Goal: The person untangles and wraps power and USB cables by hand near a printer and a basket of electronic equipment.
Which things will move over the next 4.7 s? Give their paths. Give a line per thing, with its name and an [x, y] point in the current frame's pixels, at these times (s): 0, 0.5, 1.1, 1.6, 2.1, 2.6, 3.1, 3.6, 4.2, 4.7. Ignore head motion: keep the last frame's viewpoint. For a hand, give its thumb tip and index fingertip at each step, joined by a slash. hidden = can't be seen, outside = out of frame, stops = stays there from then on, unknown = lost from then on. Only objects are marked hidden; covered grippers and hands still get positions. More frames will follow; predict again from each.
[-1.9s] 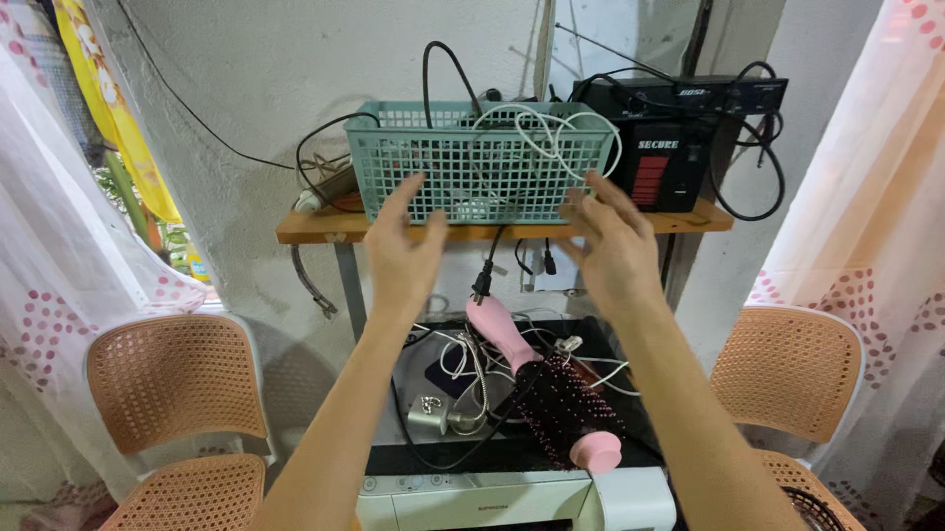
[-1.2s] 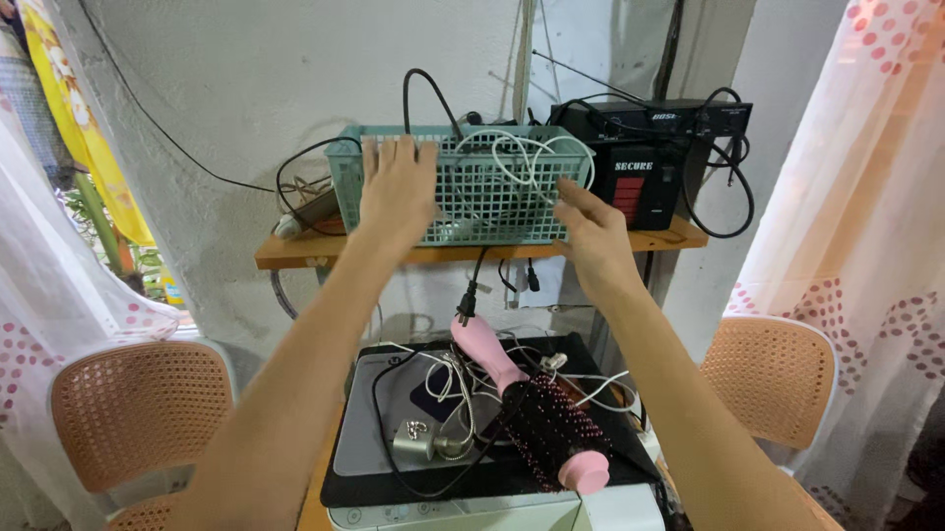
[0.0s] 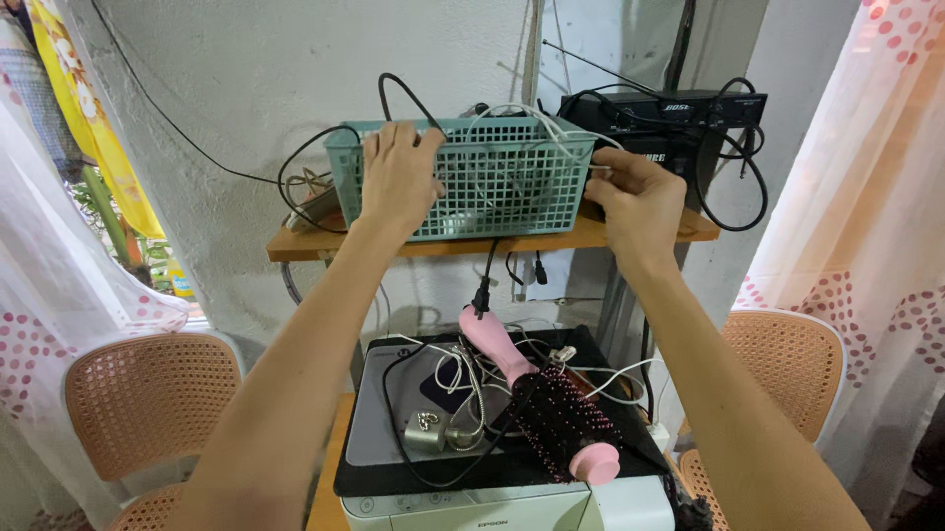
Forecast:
black power cord: [425, 475] [425, 475] [493, 359] [505, 266] [519, 257] [508, 238] [501, 244] [510, 307] [541, 210] [548, 270]
left hand: [436, 189]/[438, 142] [473, 211]/[451, 154] [498, 356]/[501, 344] [476, 248]/[476, 264] [485, 248]/[493, 277] [489, 380]/[445, 359] [430, 364]/[435, 340] [436, 336]/[437, 315] [488, 285]/[488, 300] [522, 343]/[490, 258]
right hand: [591, 184]/[595, 157] [570, 213]/[569, 181] [566, 287]/[556, 269] [543, 433]/[544, 364] [557, 313]/[546, 309] [592, 280]/[578, 289] [593, 286]/[580, 300] [594, 294]/[580, 308] [595, 281]/[577, 295] [563, 295]/[547, 306]

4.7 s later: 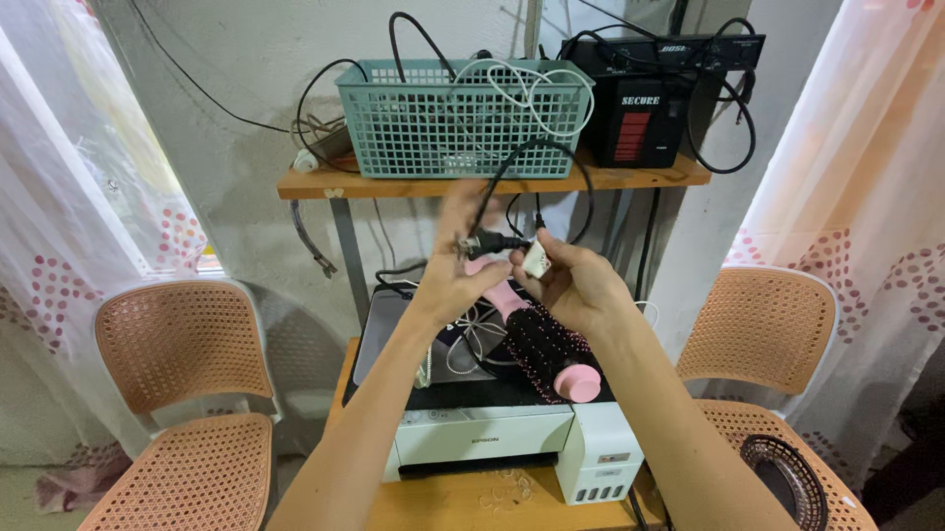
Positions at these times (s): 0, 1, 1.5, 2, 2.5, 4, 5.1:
black power cord: [529, 199] [500, 248] [517, 279] [525, 267] [525, 272] [519, 264] [489, 257]
left hand: [508, 271]/[480, 194] [481, 223]/[493, 219] [523, 268]/[538, 274] [532, 256]/[526, 276] [524, 255]/[535, 284] [514, 232]/[526, 248] [471, 220]/[482, 235]
right hand: [549, 232]/[534, 243] [587, 219]/[600, 233] [563, 216]/[568, 227] [572, 205]/[568, 208] [541, 231]/[532, 239] [544, 228]/[538, 228] [549, 274]/[549, 271]

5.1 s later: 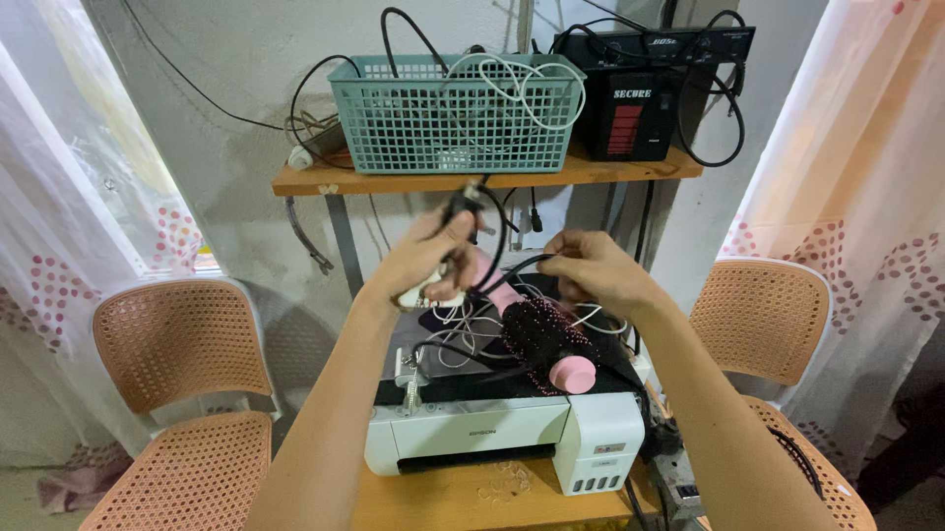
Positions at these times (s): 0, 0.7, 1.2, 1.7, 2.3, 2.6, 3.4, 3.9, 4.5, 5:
black power cord: [484, 251] [524, 272] [517, 262] [508, 268] [511, 262] [510, 252] [492, 244] [505, 239] [508, 232] [512, 239]
left hand: [465, 214]/[477, 228] [518, 279]/[512, 273] [502, 242]/[516, 267] [497, 228]/[526, 255] [497, 229]/[528, 254] [517, 252]/[506, 254] [510, 246]/[491, 238] [527, 287]/[504, 211] [517, 211]/[492, 184] [511, 239]/[526, 219]
right hand: [544, 266]/[544, 264] [543, 235]/[540, 223] [537, 219]/[528, 214] [521, 226]/[517, 210] [530, 214]/[517, 198] [542, 220]/[531, 216] [528, 219]/[537, 215] [524, 213]/[538, 207] [534, 198]/[532, 192] [535, 208]/[533, 202]

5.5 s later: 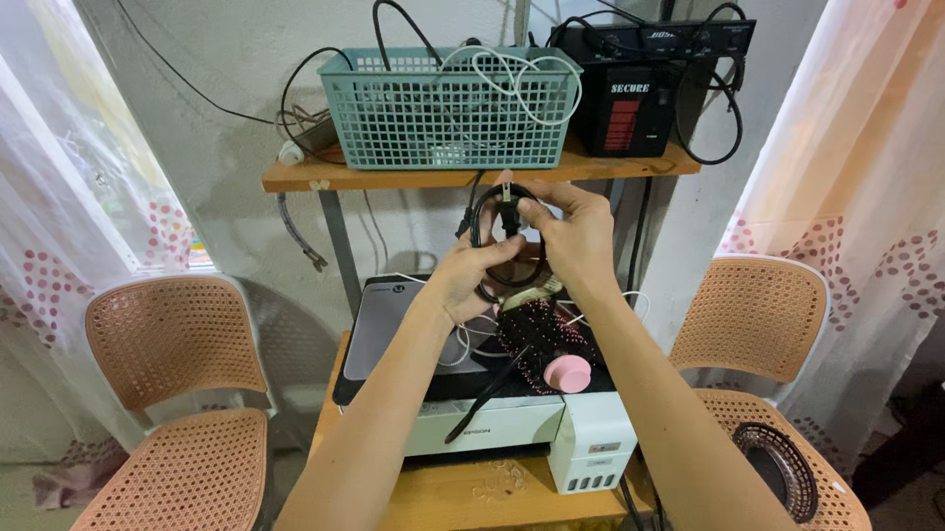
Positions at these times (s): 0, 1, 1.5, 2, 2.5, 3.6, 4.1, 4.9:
pink hot-air hair brush: [523, 319] [523, 319] [523, 319] [523, 319] [523, 319] [523, 319] [523, 319] [548, 275]
black power cord: [509, 239] [388, 200] [472, 279] [470, 279] [477, 283] [499, 246] [488, 244] [435, 213]
left hand: [518, 241]/[513, 191] [417, 167]/[366, 166] [466, 234]/[487, 289] [464, 249]/[492, 279] [462, 239]/[501, 267] [499, 227]/[499, 214] [518, 250]/[500, 225] [467, 214]/[454, 204]
right hand: [522, 203]/[525, 185] [492, 309]/[482, 285] [494, 262]/[502, 253] [509, 272]/[506, 239] [522, 254]/[513, 243] [521, 224]/[515, 198] [534, 238]/[519, 230] [602, 245]/[601, 244]

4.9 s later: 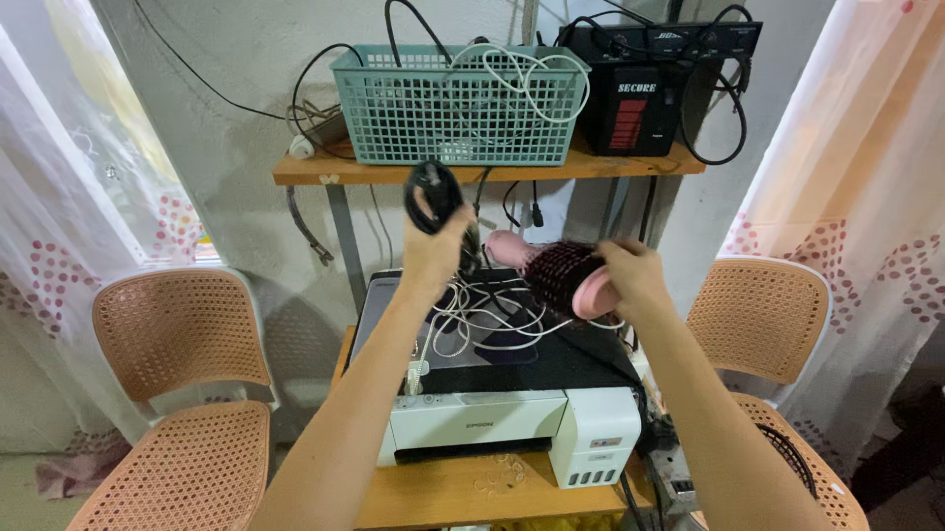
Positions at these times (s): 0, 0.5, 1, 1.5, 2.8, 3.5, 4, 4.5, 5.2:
pink hot-air hair brush: [549, 270] [538, 320] [543, 319] [543, 319] [543, 319] [543, 319] [548, 313] [540, 273] [520, 291]
black power cord: [437, 207] [375, 118] [434, 173] [466, 231] [476, 262] [486, 223] [437, 178] [387, 108] [439, 141]
left hand: [469, 208]/[457, 197] [409, 99]/[408, 96] [468, 156]/[446, 153] [490, 243]/[448, 198] [486, 265]/[485, 274] [490, 247]/[489, 210] [458, 188]/[423, 150] [422, 118]/[414, 83] [468, 135]/[462, 106]
right hand: [602, 241]/[601, 241] [589, 338]/[587, 323] [486, 307]/[493, 300] [487, 280]/[491, 231] [520, 251]/[508, 238] [514, 208]/[501, 193] [515, 309]/[507, 274] [523, 281]/[504, 267] [433, 273]/[425, 251]

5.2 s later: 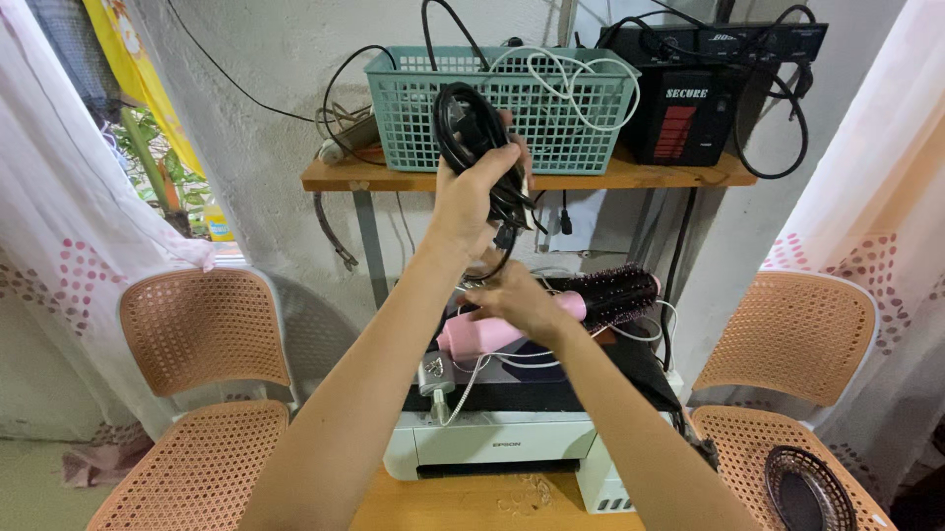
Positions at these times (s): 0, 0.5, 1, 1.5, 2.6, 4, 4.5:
black power cord: [480, 155] [487, 197] [491, 198] [466, 179] [493, 114] [393, 316] [423, 298]
left hand: [513, 151]/[508, 119] [515, 190]/[532, 162] [518, 209]/[537, 185] [499, 186]/[510, 160] [543, 129]/[524, 73] [408, 336]/[396, 339] [439, 297]/[429, 290]
right hand: [466, 292]/[457, 267] [460, 292]/[453, 280] [480, 285]/[477, 255] [511, 278]/[498, 274] [428, 335]/[417, 351] [454, 270]/[440, 281] [473, 269]/[461, 270]

